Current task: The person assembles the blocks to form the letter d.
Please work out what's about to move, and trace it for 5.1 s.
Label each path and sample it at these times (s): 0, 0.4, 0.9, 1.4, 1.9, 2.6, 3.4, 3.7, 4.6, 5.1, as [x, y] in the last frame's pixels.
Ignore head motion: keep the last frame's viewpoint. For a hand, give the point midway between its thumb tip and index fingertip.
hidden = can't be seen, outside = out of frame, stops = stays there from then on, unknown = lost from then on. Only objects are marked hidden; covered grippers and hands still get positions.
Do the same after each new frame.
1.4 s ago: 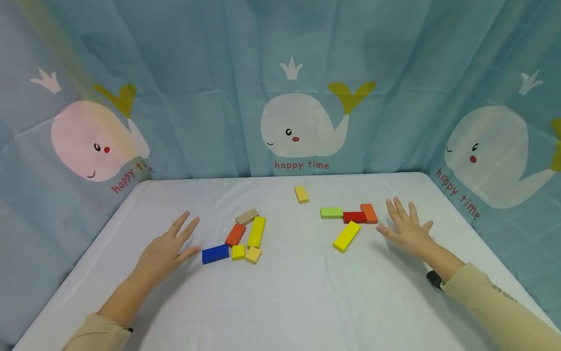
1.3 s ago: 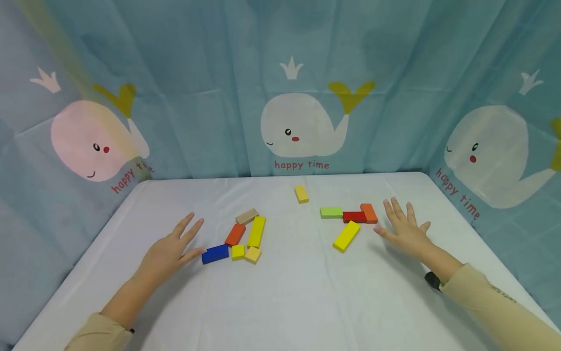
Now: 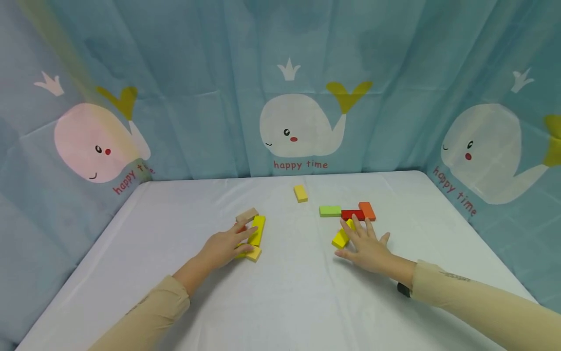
long yellow block: [344, 233] [344, 233] [344, 232] [343, 234] [334, 241] [314, 259] [308, 276] stops

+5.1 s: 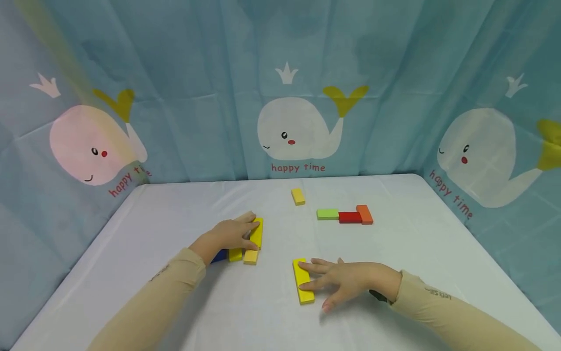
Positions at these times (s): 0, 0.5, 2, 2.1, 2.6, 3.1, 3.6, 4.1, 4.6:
long yellow block: [256, 234] [259, 233] [292, 239] [292, 238] [298, 241] stops
left hand: [250, 237] [252, 237] [287, 239] [286, 237] [290, 244] [290, 244] [290, 244] [296, 265] [296, 273]

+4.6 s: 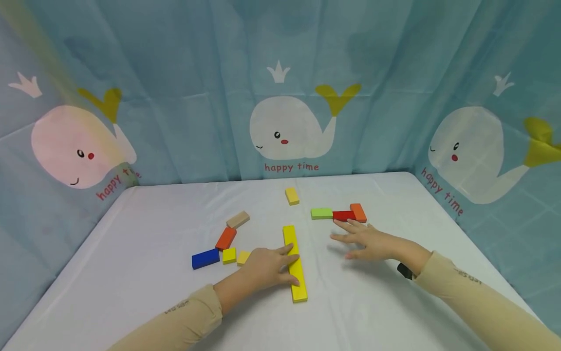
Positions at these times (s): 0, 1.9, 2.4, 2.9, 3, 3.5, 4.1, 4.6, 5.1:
orange block: [359, 213] hidden [353, 202] [324, 200] [319, 201] [300, 205] [288, 216] stops

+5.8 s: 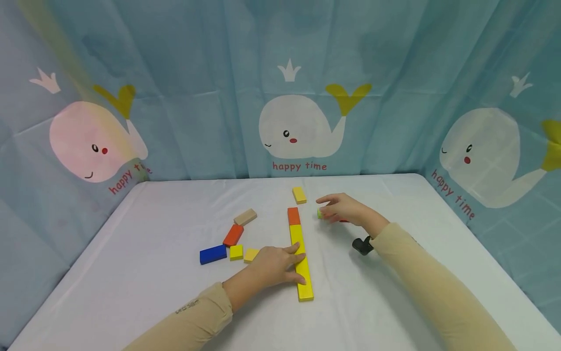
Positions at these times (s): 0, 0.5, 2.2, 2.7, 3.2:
red block: [345, 220] [345, 220] [350, 216] [349, 201] [331, 195]
right hand: [311, 207] [342, 204] [349, 218] [346, 200] [329, 191]

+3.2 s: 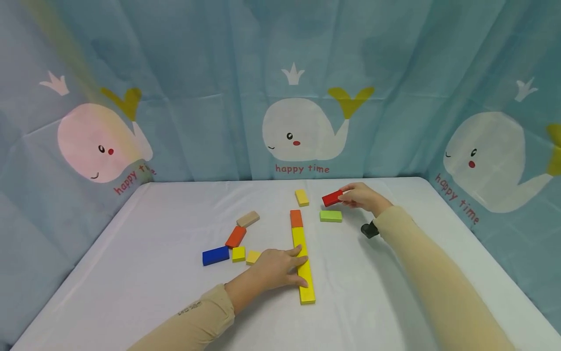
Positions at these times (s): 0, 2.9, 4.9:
red block: [333, 198] hidden [294, 201]

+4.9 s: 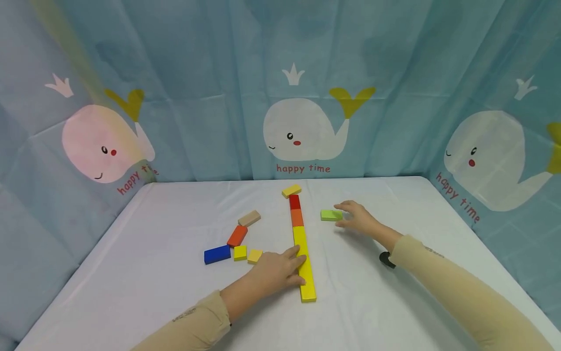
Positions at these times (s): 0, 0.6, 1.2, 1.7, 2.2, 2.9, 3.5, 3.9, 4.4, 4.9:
light green block: [331, 215] [331, 215] [331, 215] [333, 214] [330, 214] [301, 205] [277, 217] [281, 219] stops
left hand: [297, 272] [280, 223] [314, 221] [322, 224] [319, 222] [286, 214] [264, 225] [266, 228] stops
right hand: [328, 217] [302, 267] [294, 280] unknown

